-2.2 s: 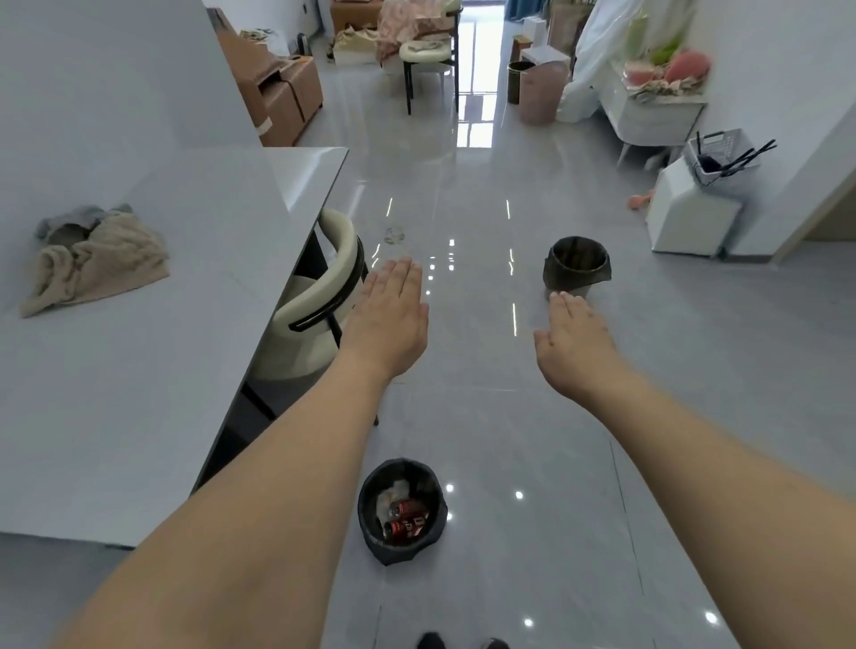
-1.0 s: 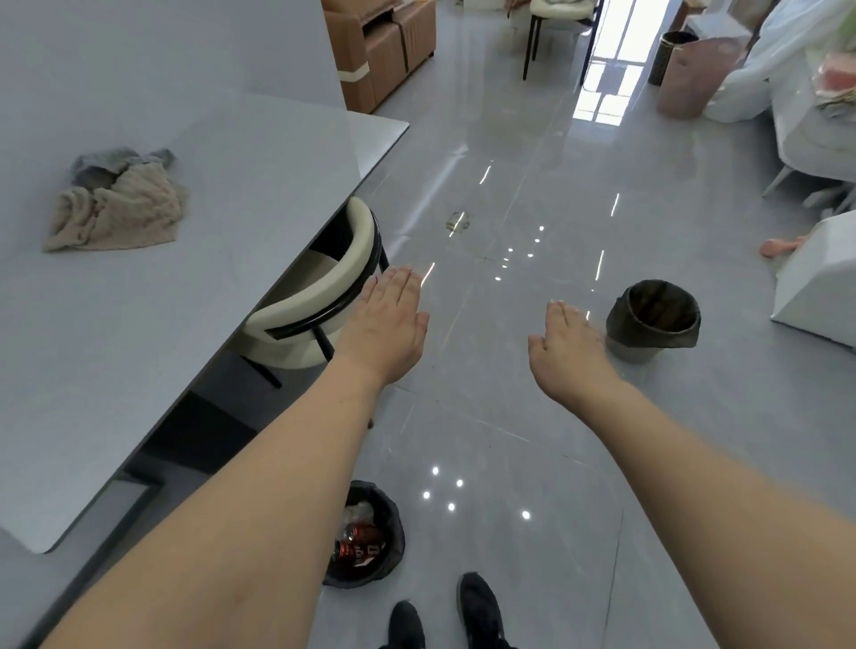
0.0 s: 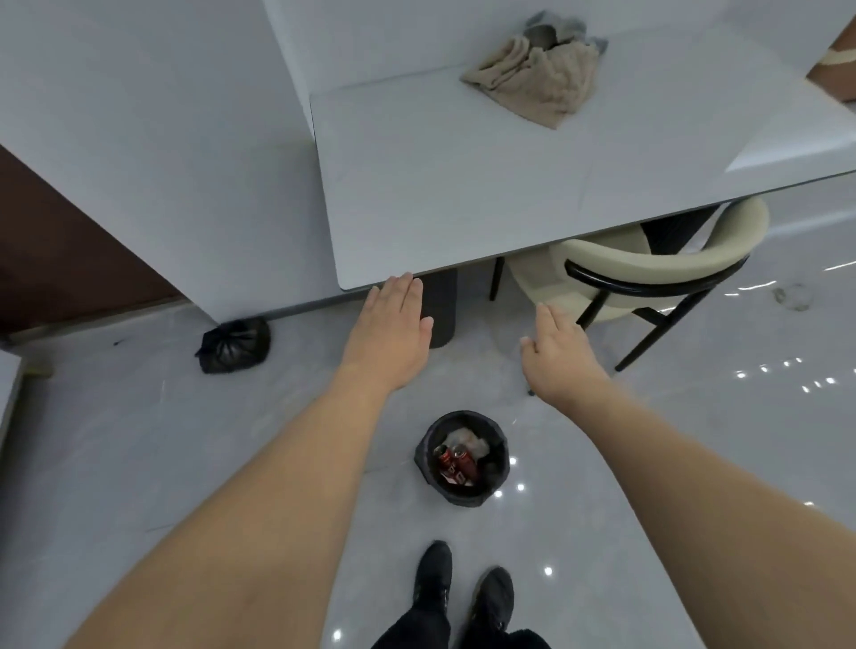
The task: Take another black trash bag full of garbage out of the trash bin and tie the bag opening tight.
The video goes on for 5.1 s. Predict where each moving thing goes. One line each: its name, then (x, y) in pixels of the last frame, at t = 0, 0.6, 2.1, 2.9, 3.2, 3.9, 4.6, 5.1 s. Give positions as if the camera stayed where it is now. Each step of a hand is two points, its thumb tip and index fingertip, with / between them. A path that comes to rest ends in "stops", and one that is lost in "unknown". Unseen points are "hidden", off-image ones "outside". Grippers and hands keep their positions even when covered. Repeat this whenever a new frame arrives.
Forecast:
black trash bag with red cans: (463, 458) (463, 458) (468, 450) (467, 453) (469, 456) (471, 456) (471, 449) (465, 430)
left hand: (425, 316)/(412, 276) (435, 413)/(425, 396) (426, 476)/(438, 478) (433, 494)/(441, 500) (430, 493)/(439, 501) (430, 470)/(436, 478) (441, 426)/(451, 429) (436, 387)/(443, 394)
right hand: (529, 336)/(543, 303) (512, 414)/(517, 409) (489, 487)/(479, 486) (480, 490)/(473, 496) (488, 489)/(483, 495) (506, 475)/(506, 478) (515, 421)/(513, 413) (494, 377)/(491, 367)

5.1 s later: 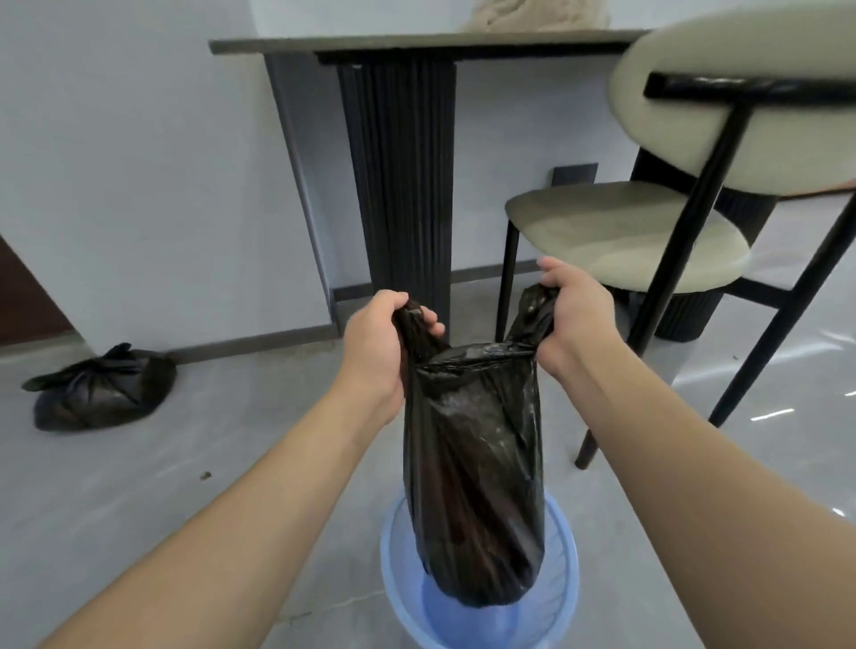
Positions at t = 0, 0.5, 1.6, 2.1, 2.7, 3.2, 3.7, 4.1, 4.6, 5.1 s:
black trash bag with red cans: (475, 462) (320, 306) (286, 462) (284, 453) (281, 489) (279, 496) (268, 525) (265, 499) (273, 524) (268, 525)
left hand: (407, 297)/(424, 313) (218, 195)/(229, 210) (315, 484)/(277, 403) (253, 431)/(256, 428) (259, 497)/(258, 483) (225, 545)/(231, 556) (279, 610)/(274, 639) (217, 542)/(214, 524) (238, 509)/(218, 551) (261, 601)/(263, 613)
right hand: (539, 283)/(530, 258) (355, 158)/(331, 129) (317, 366)/(325, 380) (319, 351)/(311, 354) (322, 423)/(320, 427) (322, 500)/(364, 495) (307, 522)/(326, 531) (295, 440)/(321, 452) (328, 453)/(337, 466) (321, 457)/(305, 456)

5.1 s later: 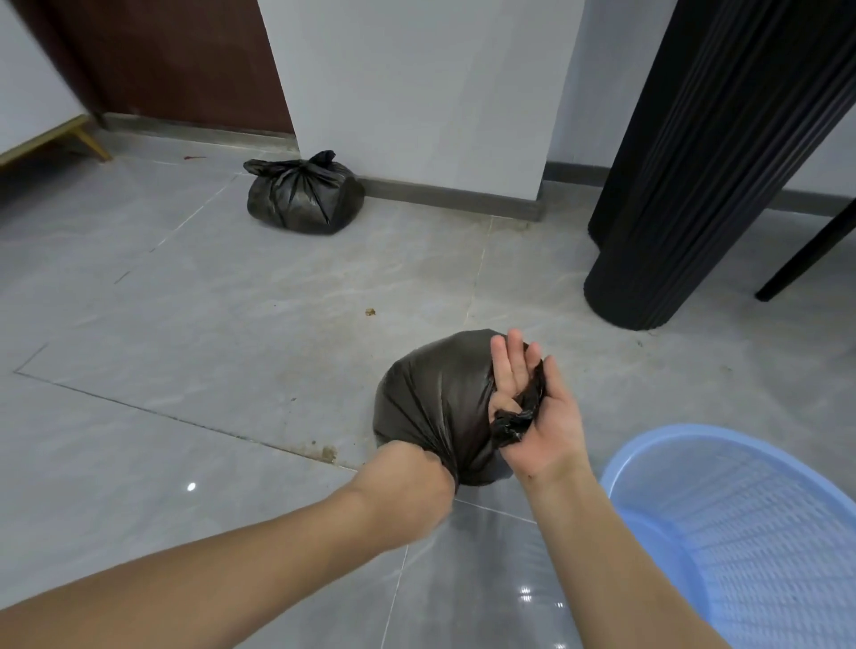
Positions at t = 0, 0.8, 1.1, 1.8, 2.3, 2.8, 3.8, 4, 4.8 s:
black trash bag with red cans: (448, 405) (460, 453) (462, 467) (431, 449) (405, 463) (437, 468) (450, 465) (432, 470) (443, 478)
left hand: (416, 480)/(414, 492) (425, 550)/(406, 558) (431, 476)/(397, 492) (383, 410)/(372, 412) (367, 368)/(385, 369) (405, 352)/(415, 359) (427, 359)/(438, 367) (428, 360)/(445, 362) (453, 422)/(448, 375)
right hand: (536, 357)/(524, 347) (488, 374)/(470, 395) (467, 390)/(446, 390) (434, 402)/(396, 388) (392, 404)/(384, 437) (428, 443)/(429, 440) (486, 399)/(486, 398) (481, 409)/(476, 398) (480, 417)/(483, 423)

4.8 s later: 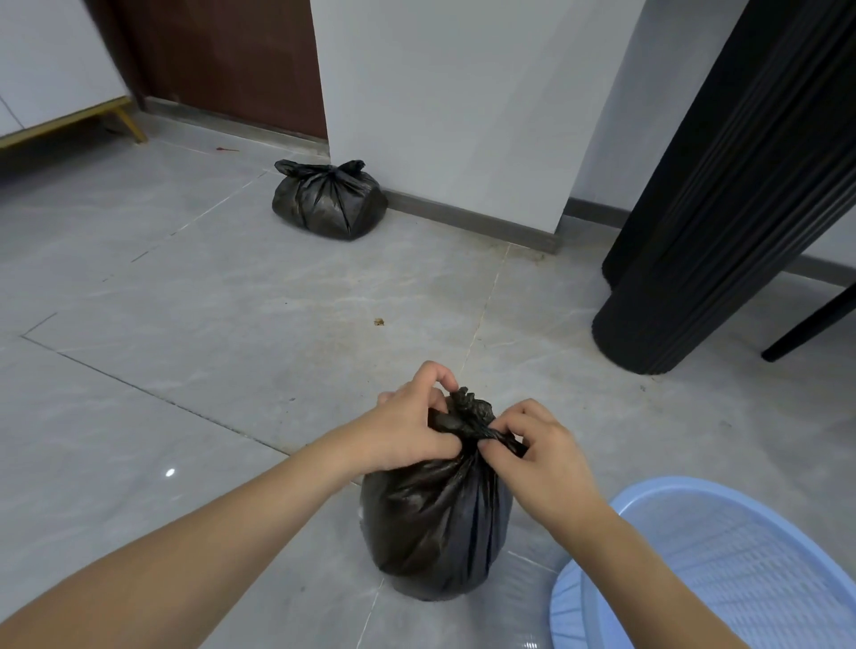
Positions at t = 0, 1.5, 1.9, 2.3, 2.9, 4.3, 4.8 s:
black trash bag with red cans: (439, 500) (435, 494) (436, 487) (431, 482) (436, 515) (425, 487) (436, 494)
left hand: (455, 445)/(455, 397) (459, 473)/(440, 438) (420, 423)/(407, 425) (336, 425)/(332, 440) (387, 489)/(383, 466) (374, 453)/(351, 472) (375, 488)/(381, 488)
right hand: (483, 443)/(486, 451) (494, 442)/(479, 433) (502, 431)/(483, 416) (552, 439)/(520, 435) (475, 463)/(496, 455) (476, 400)/(477, 432) (444, 421)/(417, 437)

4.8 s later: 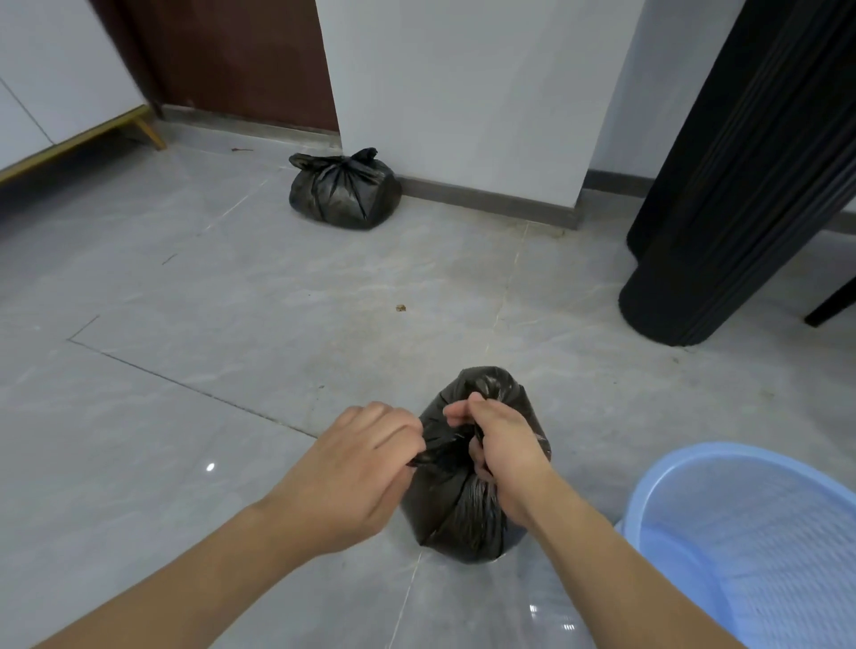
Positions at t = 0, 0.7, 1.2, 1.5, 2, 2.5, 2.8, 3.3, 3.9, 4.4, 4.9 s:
black trash bag with red cans: (468, 468) (457, 479) (470, 449) (476, 471) (489, 481) (493, 488) (489, 486) (492, 492) (500, 499) (493, 494) (501, 491)
left hand: (407, 463)/(413, 463) (427, 361)/(440, 367) (444, 393)/(455, 397) (453, 396)/(462, 397) (459, 443)/(462, 448) (457, 423)/(455, 430) (452, 415)/(453, 419) (450, 447)/(456, 408) (476, 457)/(474, 445) (448, 438)/(431, 443) (472, 477)/(455, 429)
right hand: (472, 397)/(446, 414) (465, 417)/(485, 424) (508, 435)/(493, 401) (496, 433)/(487, 418) (498, 412)/(514, 418) (517, 438)/(530, 434) (511, 436)/(511, 434) (525, 445)/(505, 424) (522, 448)/(503, 428) (531, 435)/(508, 405) (546, 424)/(510, 412)

